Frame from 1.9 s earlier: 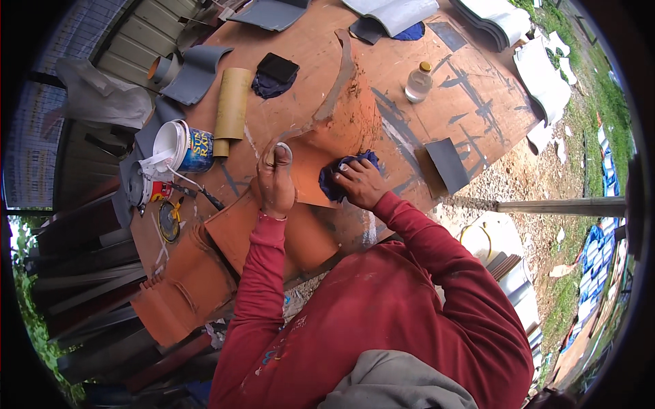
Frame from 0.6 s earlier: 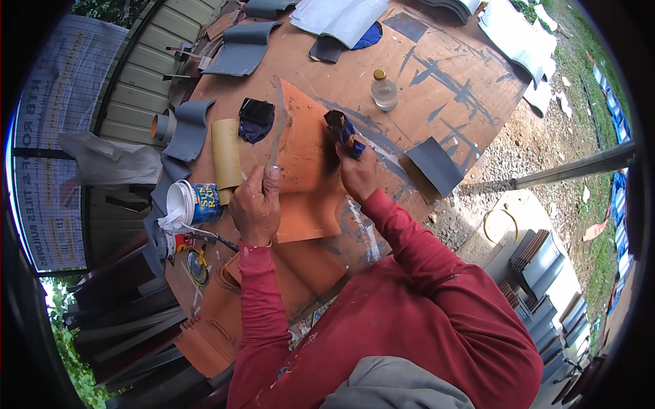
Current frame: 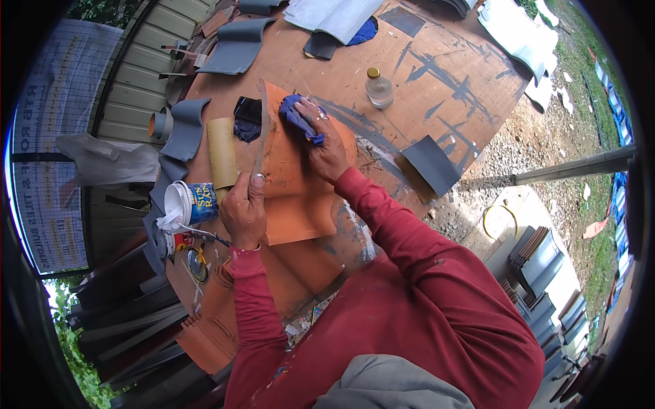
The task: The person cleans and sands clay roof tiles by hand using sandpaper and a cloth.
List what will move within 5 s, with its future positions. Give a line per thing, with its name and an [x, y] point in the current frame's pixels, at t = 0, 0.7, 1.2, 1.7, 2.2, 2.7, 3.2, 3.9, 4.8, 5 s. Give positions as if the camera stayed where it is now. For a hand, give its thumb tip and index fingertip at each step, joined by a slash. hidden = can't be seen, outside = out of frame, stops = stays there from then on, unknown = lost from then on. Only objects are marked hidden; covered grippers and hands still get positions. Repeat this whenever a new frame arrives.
orange curved clay roof tile: [297, 169] [282, 180] [295, 181] [276, 203] [265, 210] [259, 225] [267, 176] [315, 212] [258, 220] [265, 222]
round blue cloth: [301, 118] [341, 157] [339, 170] [285, 157] [285, 147] [246, 196] [284, 230] [349, 132] [301, 276] [298, 276]
left hand: [258, 175]/[254, 189] [246, 207]/[245, 219] [263, 197]/[256, 210] [244, 228]/[246, 235] [237, 253]/[243, 258] [230, 260]/[241, 254] [249, 242]/[254, 234] [226, 227]/[246, 222] [219, 154]/[219, 149] [230, 182]/[222, 177]
right hand: [310, 131]/[306, 113] [328, 167]/[328, 151] [326, 180]/[328, 166] [291, 173]/[286, 151] [293, 168]/[280, 146] [262, 216]/[242, 189] [301, 237]/[283, 220] [337, 146]/[329, 121] [309, 278]/[293, 266] [308, 280]/[290, 266]

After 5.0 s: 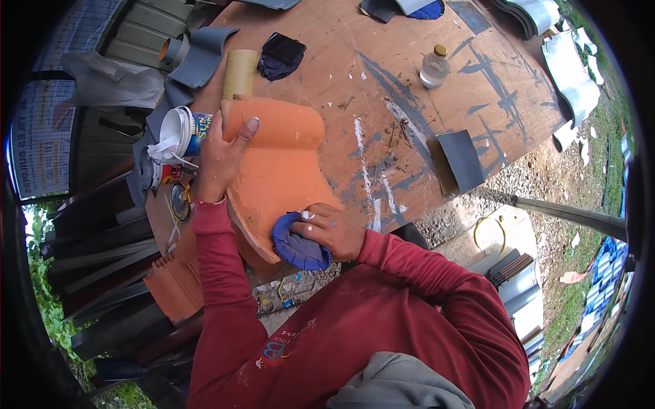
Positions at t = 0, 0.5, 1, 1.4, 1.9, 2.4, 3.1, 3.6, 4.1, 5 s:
orange curved clay roof tile: [276, 172] [267, 183] [265, 202] [267, 205] [267, 210] [271, 214] [283, 222] [281, 232] [326, 243] [273, 219]
round blue cloth: [300, 241] [306, 163] [310, 180] [316, 178] [306, 276] [323, 125] [270, 148] [283, 135] [379, 206] [309, 162]
left hand: [246, 117]/[234, 111] [228, 133]/[217, 131] [217, 179]/[207, 170] [217, 186]/[209, 177] [215, 185]/[205, 179] [221, 213]/[208, 201] [260, 248]/[244, 238] [271, 262]/[255, 251] [277, 289]/[242, 276] [236, 229]/[231, 233]
right hand: [309, 248]/[294, 229] [312, 173]/[307, 152] [325, 189]/[316, 167] [332, 191]/[320, 177] [330, 283]/[302, 269] [316, 141]/[313, 131] [274, 178]/[255, 154] [286, 144]/[280, 122] [379, 260]/[366, 185] [296, 175]/[307, 170]

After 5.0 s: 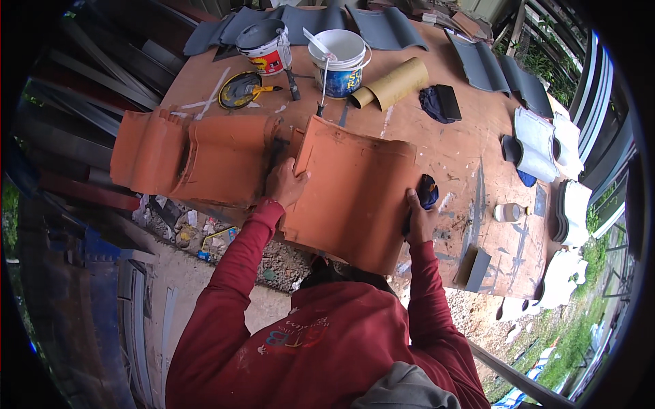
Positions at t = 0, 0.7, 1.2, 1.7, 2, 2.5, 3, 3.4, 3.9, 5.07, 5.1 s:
orange curved clay roof tile: [350, 196] [339, 192] stops
round blue cloth: [426, 192] [412, 197] [415, 172] [408, 285] [423, 180] [419, 274] [442, 297] [454, 294] [459, 295] [408, 215] [407, 212]
folded dark sandpaper sheet: [474, 269] [474, 269] [474, 269] [474, 269] [474, 269] [474, 269] [474, 269] [482, 262] [490, 271] [370, 138] [369, 137]
left hand: [308, 170]/[295, 167] [303, 140]/[297, 130] [362, 190]/[358, 168] [361, 188]/[356, 167] [361, 191]/[357, 169] [359, 190]/[357, 169] [354, 186]/[352, 167] [347, 183]/[347, 169] [386, 207]/[396, 192] [376, 158]/[367, 151] [377, 159]/[369, 152]
right hand: [412, 191]/[413, 193] [416, 200]/[417, 201] [399, 178]/[398, 167] [404, 291]/[405, 284] [424, 194]/[428, 184] [405, 286]/[412, 274] [470, 287]/[472, 301] [475, 279]/[487, 290] [477, 291]/[479, 295] [394, 222]/[406, 203] [396, 220]/[407, 200]

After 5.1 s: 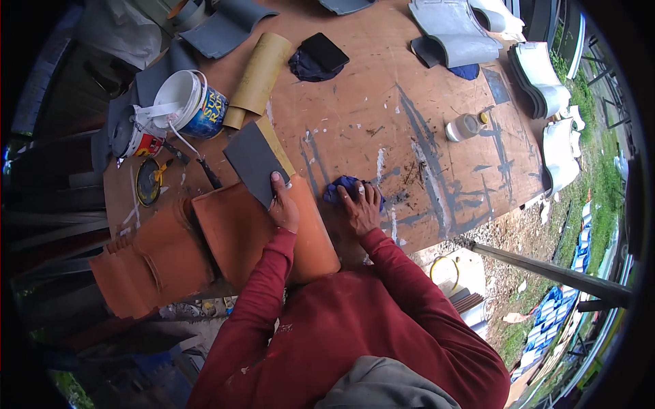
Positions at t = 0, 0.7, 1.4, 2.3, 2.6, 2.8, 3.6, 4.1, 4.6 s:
round blue cloth: [353, 193] [371, 147] [369, 185] [355, 229] [484, 239] [452, 196] [418, 155] [464, 183] [468, 180]
folded dark sandpaper sheet: [258, 158] [278, 161] [283, 148] [278, 149] [291, 161] [291, 163] [291, 175] [291, 169] [281, 174]
left hand: [278, 175]/[272, 169] [292, 178]/[285, 169] [294, 172]/[284, 159] [288, 173]/[284, 165] [293, 183]/[287, 169] [294, 186]/[287, 174] [294, 194]/[290, 187] [295, 190]/[290, 182] [289, 194]/[285, 184]
right hand: [348, 207]/[344, 183] [365, 155]/[366, 134] [360, 199]/[365, 181] [354, 245]/[349, 225] [477, 239]/[486, 235] [447, 205]/[461, 196] [408, 165]/[419, 143] [458, 192]/[470, 180] [461, 186]/[470, 171]

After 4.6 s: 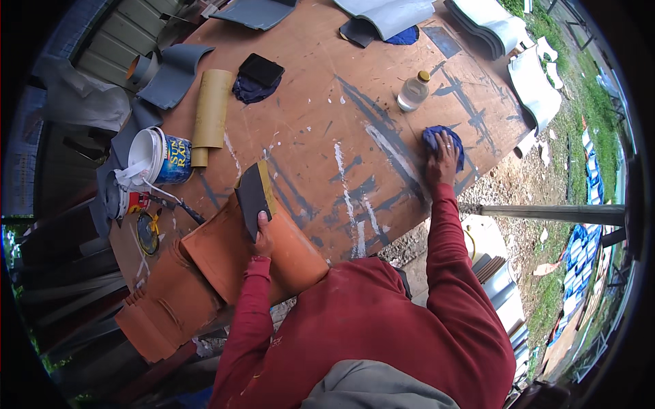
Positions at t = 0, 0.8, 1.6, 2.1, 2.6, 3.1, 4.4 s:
round blue cloth: [443, 147] [465, 129] [304, 175] stops
folded dark sandpaper sheet: [255, 196] [269, 184] [243, 256] stops
orange curved clay roof tile: [182, 291] [182, 291] [182, 291] [182, 291] [187, 287] [193, 281] [396, 208]
left hand: [263, 213]/[259, 205] [272, 206]/[271, 200] [259, 279]/[278, 286] [186, 336]/[194, 331] [192, 328]/[195, 326] [171, 332]/[171, 324] [381, 273]/[367, 248]
right hand: [436, 155]/[441, 137] [455, 136]/[461, 131] [278, 176]/[284, 150] [183, 227]/[190, 207] [180, 242]/[193, 231] [205, 213]/[217, 204] [440, 153]/[434, 117]

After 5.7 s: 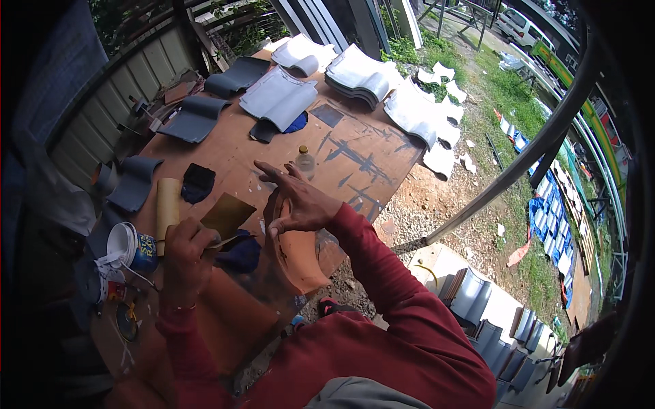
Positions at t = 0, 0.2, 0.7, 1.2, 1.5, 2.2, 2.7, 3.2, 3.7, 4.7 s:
folded dark sandpaper sheet: [227, 217] [250, 207] [236, 209] [347, 230] [337, 243] [293, 223] [287, 211] [304, 215] [307, 201] [292, 210]
orange curved clay roof tile: [295, 243] [288, 250] [281, 247] [275, 248] [263, 257] [266, 273] stops
left hand: [213, 251]/[211, 242] [240, 222]/[246, 214] [239, 231]/[223, 218] [241, 230]/[242, 225] [216, 241]/[222, 242] [219, 269]/[223, 277] [222, 267]/[225, 274] [223, 267]/[226, 277] stops
right hand: [268, 233]/[258, 169] [254, 233]/[247, 181] [247, 206]/[250, 194] [351, 235]/[350, 227] [344, 250]/[348, 246] [298, 233]/[290, 218] [298, 222]/[288, 205] [302, 219]/[297, 199] [321, 206]/[320, 201] [299, 208]/[291, 200]

